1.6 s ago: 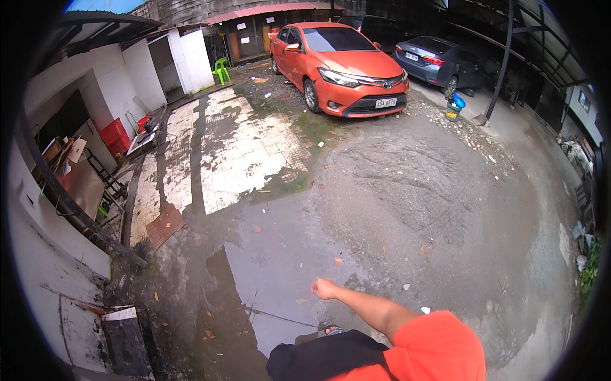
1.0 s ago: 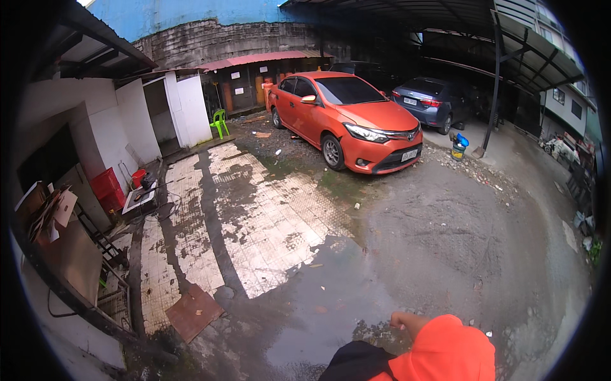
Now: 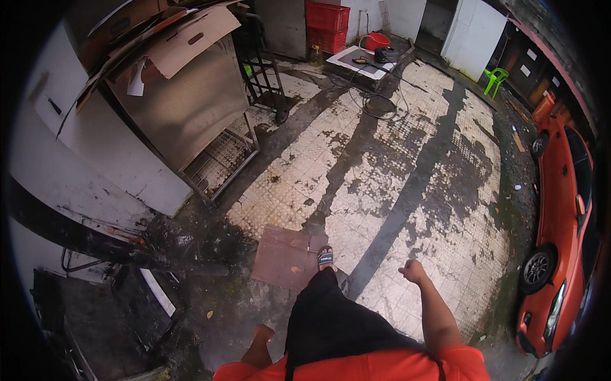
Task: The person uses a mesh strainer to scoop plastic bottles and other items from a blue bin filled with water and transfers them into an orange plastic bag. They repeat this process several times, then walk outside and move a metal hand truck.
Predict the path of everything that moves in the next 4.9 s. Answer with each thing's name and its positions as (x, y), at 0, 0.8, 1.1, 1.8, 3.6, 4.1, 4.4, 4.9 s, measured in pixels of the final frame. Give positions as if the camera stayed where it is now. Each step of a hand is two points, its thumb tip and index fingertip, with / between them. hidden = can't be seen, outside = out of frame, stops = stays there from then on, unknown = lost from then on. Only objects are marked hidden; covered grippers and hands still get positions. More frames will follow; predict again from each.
rusty metal hand truck: (263, 74) (263, 74) (263, 74) (263, 74) (252, 54) (245, 70) (244, 75) (254, 69)
left hand: (270, 337)/(268, 331) (300, 86)/(294, 83) (266, 9)/(261, 6) (265, 14)/(262, 14) (228, 25)/(226, 27) (218, 36)/(216, 36) (216, 34)/(215, 34) (235, 32)/(232, 32)
right hand: (399, 272)/(406, 274) (385, 165)/(386, 168) (358, 84)/(359, 86) (350, 83)/(349, 85) (230, 14)/(226, 19) (212, 25)/(206, 30) (207, 28)/(203, 32) (229, 26)/(224, 29)

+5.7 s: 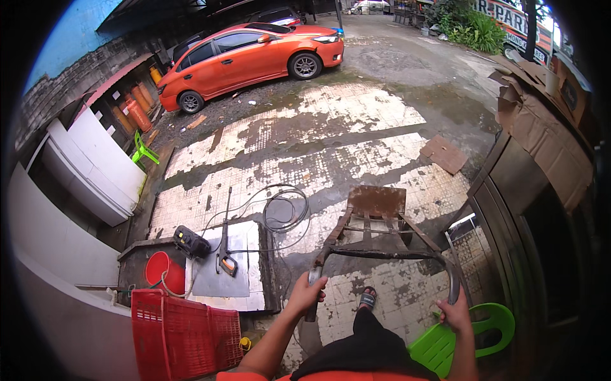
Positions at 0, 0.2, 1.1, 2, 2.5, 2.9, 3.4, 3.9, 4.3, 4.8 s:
rusty metal hand truck: (379, 236) (380, 189) (389, 71) (431, 55) (444, 57) (460, 54) (470, 55) (481, 54) (493, 53) (501, 56)
left hand: (326, 278)/(320, 279) (321, 243)/(303, 231) (355, 92)/(347, 88) (407, 68)/(404, 69) (431, 61)/(429, 62) (447, 62)/(445, 62) (459, 60)/(456, 58) (471, 55)/(470, 53) (480, 55)/(478, 53) (490, 56)/(488, 55)
right hand: (438, 304)/(451, 286) (431, 268)/(441, 256) (414, 115)/(422, 117) (447, 83)/(455, 86) (466, 80)/(473, 81) (479, 79)/(484, 80) (486, 75)/(489, 71) (492, 67)/(496, 67) (500, 66)/(503, 66) (506, 66)/(510, 68)

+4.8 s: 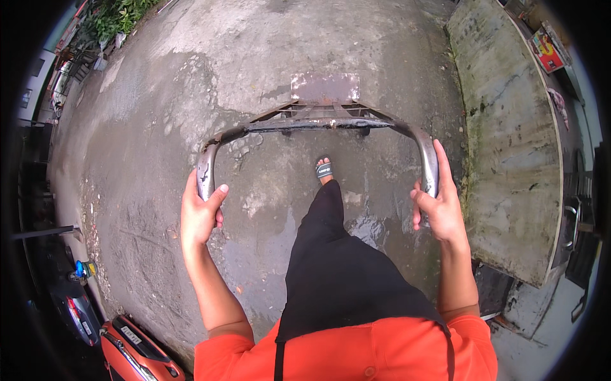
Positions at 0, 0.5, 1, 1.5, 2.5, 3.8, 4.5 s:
rusty metal hand truck: (323, 116) outside outside outside outside outside outside
left hand: (227, 187)/(209, 169) (263, 38)/(243, 34) outside outside outside outside outside
right hand: (420, 196)/(440, 144) (403, 30)/(412, 11) outside outside outside outside outside

